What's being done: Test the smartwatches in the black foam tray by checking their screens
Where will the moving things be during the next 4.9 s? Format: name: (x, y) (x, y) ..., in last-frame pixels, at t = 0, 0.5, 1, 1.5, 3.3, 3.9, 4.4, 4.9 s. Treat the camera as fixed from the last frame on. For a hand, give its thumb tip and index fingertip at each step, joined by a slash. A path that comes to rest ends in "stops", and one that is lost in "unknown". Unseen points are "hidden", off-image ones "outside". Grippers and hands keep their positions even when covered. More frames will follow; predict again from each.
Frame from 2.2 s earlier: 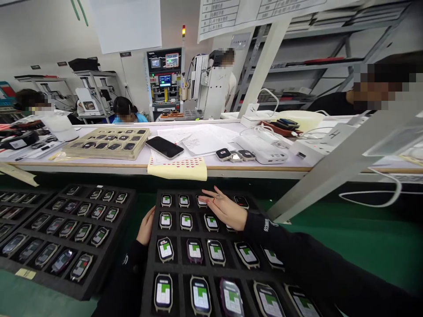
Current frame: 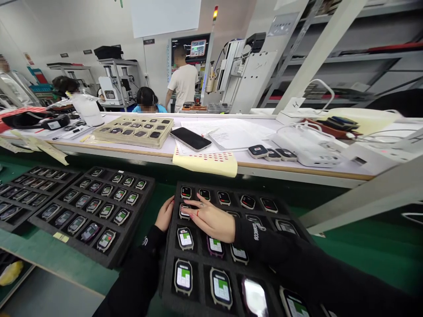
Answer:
black foam tray of smartwatches: (238, 246) (237, 245) (237, 243) (235, 241) (236, 241) (231, 233) (227, 227) (231, 226)
right hand: (191, 214)/(178, 214) (214, 213)/(200, 213) (228, 213)/(211, 211) (248, 224)/(228, 219) (330, 239)/(305, 221) unknown

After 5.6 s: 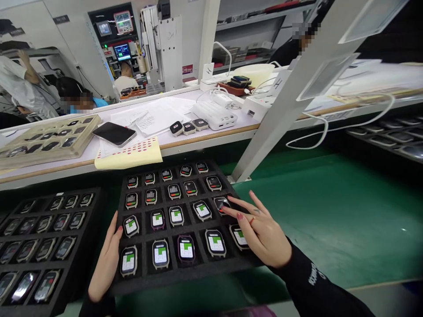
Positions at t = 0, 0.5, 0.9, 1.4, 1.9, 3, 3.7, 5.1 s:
left hand: (120, 225)/(117, 211) (120, 225)/(117, 211) (120, 226)/(117, 212) (121, 227)/(117, 212) (123, 223)/(118, 208) (123, 226)/(118, 209) (124, 228)/(119, 210) (120, 260)/(117, 232)
right hand: (240, 217)/(222, 216) (237, 215)/(217, 206) (223, 214)/(204, 213) (216, 218)/(197, 213) (181, 221)/(172, 231) (156, 228)/(150, 233) (163, 228)/(148, 231) (194, 254)/(172, 250)

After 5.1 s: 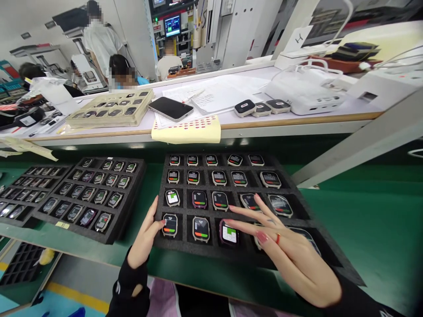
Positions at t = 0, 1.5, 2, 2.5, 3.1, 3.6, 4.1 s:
left hand: (162, 219)/(158, 197) (168, 192)/(165, 180) (168, 193)/(165, 180) (168, 195)/(164, 180) (169, 194)/(165, 180) (168, 194)/(164, 180) (167, 190)/(166, 180)
right hand: (256, 234)/(226, 223) (311, 247)/(279, 230) (306, 248)/(276, 235) (308, 249)/(278, 234) (358, 251)/(313, 234) (374, 258)/(324, 240) (368, 261)/(323, 245)

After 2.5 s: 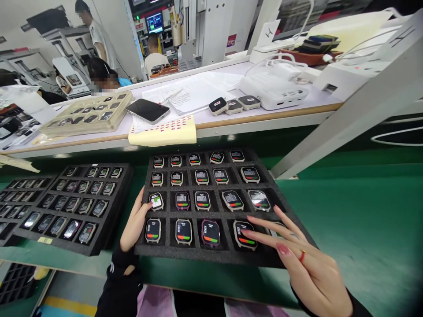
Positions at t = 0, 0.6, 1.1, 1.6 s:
right hand: (277, 245)/(250, 233) (318, 244)/(280, 231) (332, 249)/(290, 236) (328, 252)/(290, 240)

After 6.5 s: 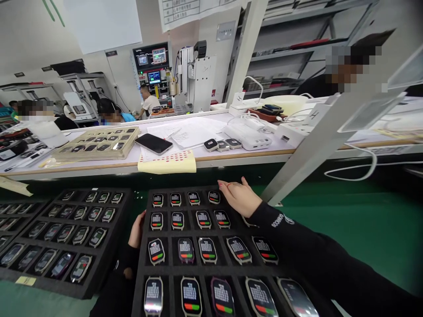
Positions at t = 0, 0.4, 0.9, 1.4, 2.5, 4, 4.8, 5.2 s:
right hand: (220, 186)/(218, 194) (222, 200)/(215, 207) (213, 201)/(209, 192) (203, 205)/(192, 198) (173, 209)/(158, 203) (169, 214)/(155, 199) (177, 231)/(157, 220) (195, 232)/(176, 223)

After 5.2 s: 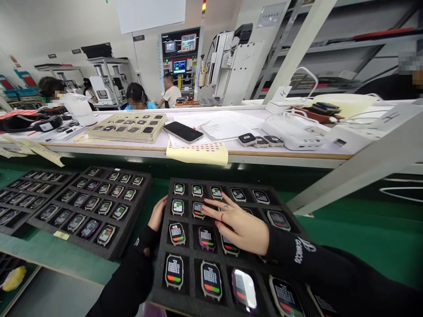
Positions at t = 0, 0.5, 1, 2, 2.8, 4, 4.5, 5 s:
black foam tray of smartwatches: (229, 236) (228, 236) (232, 236) (232, 236) (226, 236) (220, 236) (221, 236) (224, 236)
left hand: (168, 200)/(171, 196) (168, 200)/(172, 197) (169, 223)/(169, 208) (176, 227)/(167, 208) (170, 225)/(167, 211) (165, 225)/(161, 211) (166, 225)/(162, 212) (171, 224)/(165, 210)
right hand: (219, 221)/(199, 210) (238, 224)/(214, 208) (273, 222)/(255, 204) (270, 228)/(249, 211) (286, 227)/(259, 211) (322, 228)/(291, 219) (328, 235)/(320, 209) (325, 237)/(301, 214)

